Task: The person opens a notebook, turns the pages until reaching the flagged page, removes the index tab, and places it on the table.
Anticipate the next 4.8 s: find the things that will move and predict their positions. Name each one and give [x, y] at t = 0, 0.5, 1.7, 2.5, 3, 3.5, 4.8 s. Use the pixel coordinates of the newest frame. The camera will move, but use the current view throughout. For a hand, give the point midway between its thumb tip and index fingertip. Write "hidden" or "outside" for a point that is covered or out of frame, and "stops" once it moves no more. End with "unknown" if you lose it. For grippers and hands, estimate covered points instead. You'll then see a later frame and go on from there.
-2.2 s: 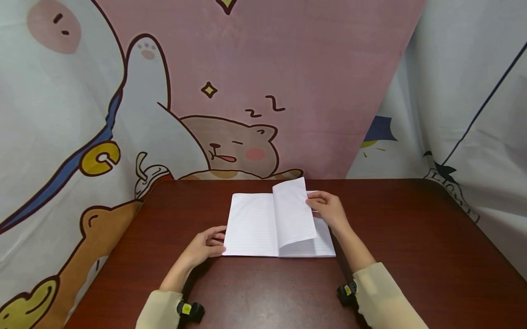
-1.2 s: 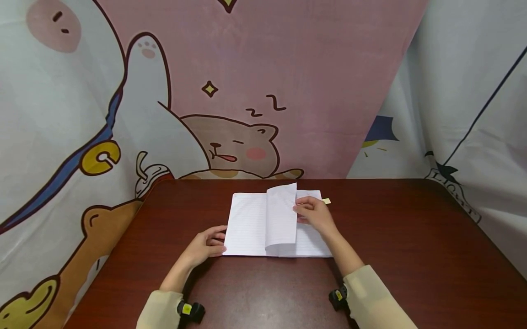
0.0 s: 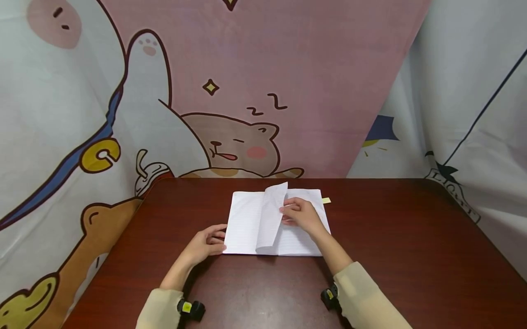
right hand: [287, 208] [281, 208] [274, 201] [276, 201] [284, 196] [296, 193] [322, 198]

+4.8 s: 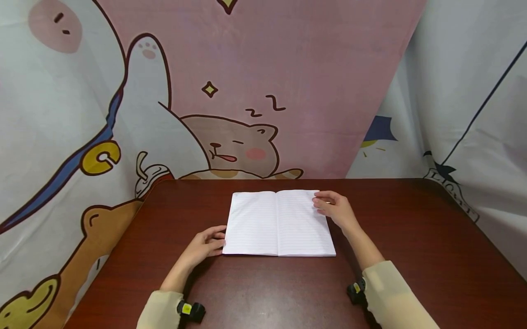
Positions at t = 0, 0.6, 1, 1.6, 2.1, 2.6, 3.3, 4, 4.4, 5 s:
right hand: [321, 198] [328, 200] [329, 203] [329, 206] [330, 206] [331, 204] [330, 202] [329, 208] stops

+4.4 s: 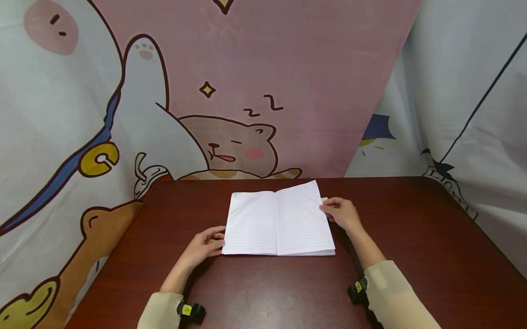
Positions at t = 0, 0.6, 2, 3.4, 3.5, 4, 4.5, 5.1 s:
right hand: [327, 206] [328, 205] [322, 198] [308, 193] [306, 194] [296, 199] [289, 200] [279, 201]

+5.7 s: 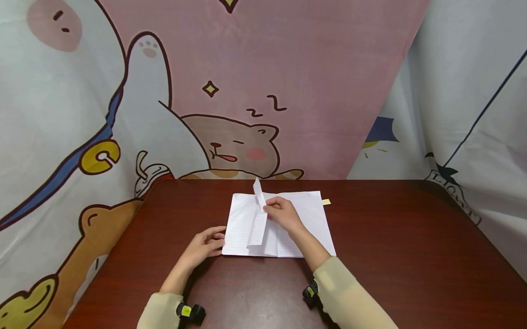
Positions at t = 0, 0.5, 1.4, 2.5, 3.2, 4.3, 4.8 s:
right hand: [270, 207] [256, 212] [252, 229] [286, 201] [330, 193] [328, 204] [328, 210]

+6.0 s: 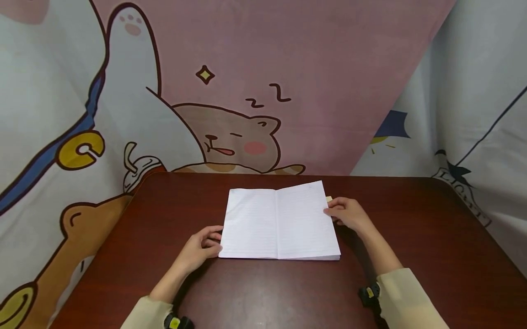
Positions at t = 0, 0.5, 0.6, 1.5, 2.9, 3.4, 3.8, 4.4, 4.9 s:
right hand: [331, 210] [330, 208] [329, 209] [327, 205] [287, 212] [273, 217] [271, 221] stops

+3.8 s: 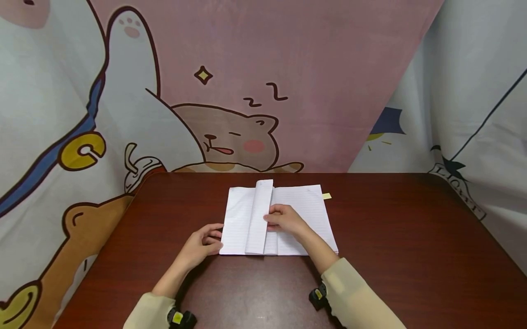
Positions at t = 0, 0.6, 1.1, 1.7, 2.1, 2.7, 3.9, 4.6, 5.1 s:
right hand: [270, 218] [268, 219] [267, 219] [266, 218] [276, 208] [305, 194] [332, 200] [329, 206] [329, 206]

